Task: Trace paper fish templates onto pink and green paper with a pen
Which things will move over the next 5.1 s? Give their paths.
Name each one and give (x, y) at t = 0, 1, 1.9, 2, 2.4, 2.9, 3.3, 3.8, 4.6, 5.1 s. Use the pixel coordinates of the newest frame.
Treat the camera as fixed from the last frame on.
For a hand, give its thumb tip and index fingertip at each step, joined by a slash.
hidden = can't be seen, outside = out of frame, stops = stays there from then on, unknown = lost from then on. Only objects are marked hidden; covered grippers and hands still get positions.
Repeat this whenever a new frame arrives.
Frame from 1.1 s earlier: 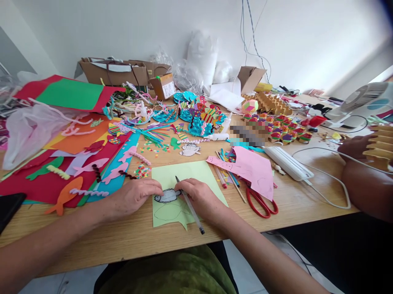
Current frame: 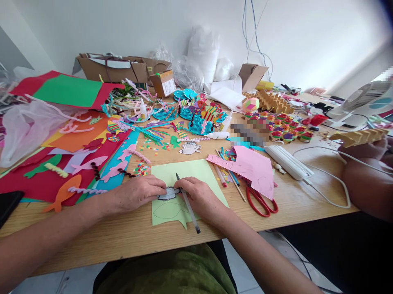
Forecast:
clear pen with black cap: (188, 203) (186, 205) (184, 196) (183, 197) (180, 195) (179, 196) stops
gray paper fish template: (168, 194) (166, 195) (160, 196) stops
left hand: (161, 192)/(167, 197) (160, 186)/(167, 200) (162, 188)/(159, 199) (162, 188)/(158, 199) (163, 188)/(156, 198) (161, 189)/(157, 199) (161, 188)/(161, 200) (162, 189)/(157, 198) stops
right hand: (181, 192)/(173, 190) (177, 193)/(170, 191) (166, 199)/(163, 201) (165, 199)/(161, 201) (163, 197)/(158, 198) (162, 197)/(157, 199) (162, 197)/(157, 199) (162, 197)/(159, 198) (163, 199)/(158, 202) (161, 200)/(158, 201)

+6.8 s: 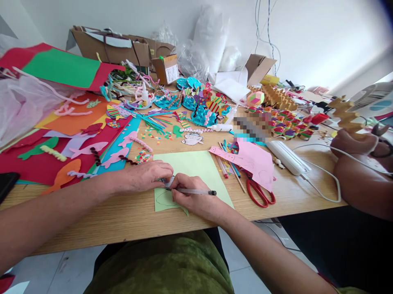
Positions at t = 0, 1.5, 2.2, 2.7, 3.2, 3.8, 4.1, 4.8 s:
clear pen with black cap: (192, 191) (195, 185) (197, 182) (197, 182) (201, 181) stops
right hand: (176, 193)/(172, 193) (179, 191)/(177, 191) (181, 188)/(180, 188) (181, 189)/(179, 188) (185, 188)/(184, 188) (187, 187)/(186, 187) stops

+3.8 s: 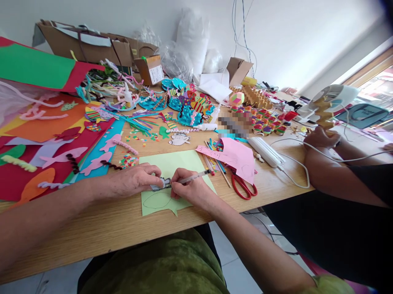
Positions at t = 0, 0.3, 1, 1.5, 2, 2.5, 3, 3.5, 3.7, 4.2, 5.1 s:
right hand: (174, 188)/(173, 187) (175, 186)/(174, 186) (174, 185)/(173, 186) (174, 185)/(173, 185) (175, 185)/(174, 185) (179, 184)/(178, 184) (180, 182)/(179, 183) (178, 179)/(178, 180) (177, 178)/(177, 179) (174, 178)/(173, 179) (171, 180)/(170, 181)

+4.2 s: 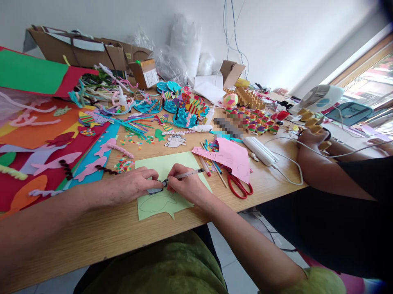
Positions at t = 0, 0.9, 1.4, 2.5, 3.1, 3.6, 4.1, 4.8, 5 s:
clear pen with black cap: (184, 176) (181, 179) (180, 177) (178, 176) (178, 177) (176, 176) (174, 176) (169, 174) (168, 173)
left hand: (146, 186)/(161, 189) (149, 185)/(159, 189) (148, 185)/(160, 189) (148, 185)/(160, 189) (146, 186)/(156, 190) (144, 186)/(155, 190) (147, 188)/(155, 191) (147, 189)/(154, 190) (150, 187)/(151, 186)
right hand: (170, 181)/(169, 181) (168, 182)/(166, 184) (167, 181)/(166, 182) (165, 180)/(164, 181) (165, 179)/(164, 180) (162, 179)/(162, 181) (161, 180)/(160, 181) (157, 181)/(156, 182) (155, 182)/(153, 182)

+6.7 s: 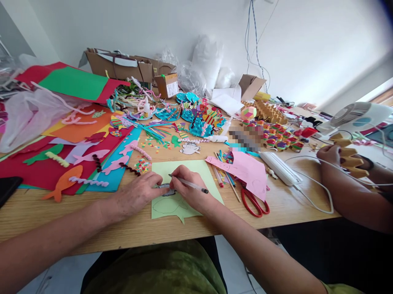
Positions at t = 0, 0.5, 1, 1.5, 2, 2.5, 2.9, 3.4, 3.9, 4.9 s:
clear pen with black cap: (189, 184) (186, 187) (186, 182) (182, 177) (182, 176) (180, 177) (178, 175) (176, 176) stops
gray paper fish template: (167, 190) (164, 190) (164, 189) (162, 188) (162, 189) (160, 189) (159, 190) stops
left hand: (158, 188)/(170, 192) (156, 208)/(173, 203) (162, 205)/(169, 196) (160, 207)/(168, 195) (160, 208)/(169, 195) (160, 210)/(169, 195) (159, 210)/(169, 195) (159, 212)/(168, 197) stops
right hand: (174, 179)/(173, 179) (172, 180)/(170, 180) (171, 180)/(168, 181) (167, 183)/(166, 184) (168, 184)/(167, 185) (166, 185)/(166, 186) (163, 186)/(162, 186) (161, 187)/(159, 187) stops

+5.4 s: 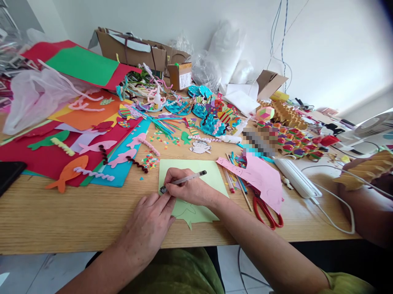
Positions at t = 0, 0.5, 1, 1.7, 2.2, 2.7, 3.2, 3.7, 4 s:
clear pen with black cap: (186, 179) (186, 180) (186, 181) (190, 179) (199, 196) (197, 195) (199, 198) (229, 189) (223, 182)
gray paper fish template: (164, 190) (164, 190) (164, 190) (165, 189) (176, 189) (177, 190) (178, 188) (202, 146) (205, 149)
left hand: (165, 213)/(174, 200) (166, 213)/(174, 198) (167, 213)/(174, 200) (165, 212)/(174, 198) (166, 205)/(175, 200) (170, 192)/(173, 191) (172, 186)/(180, 186) (197, 143)/(203, 143) (199, 144)/(205, 146)
right hand: (168, 188)/(168, 189) (169, 188)/(168, 190) (169, 189)/(169, 190) (172, 185)/(172, 186) (189, 191)/(181, 182) (191, 192)/(181, 183) (193, 191)/(186, 181) (223, 173)/(218, 165) (220, 170)/(215, 163)

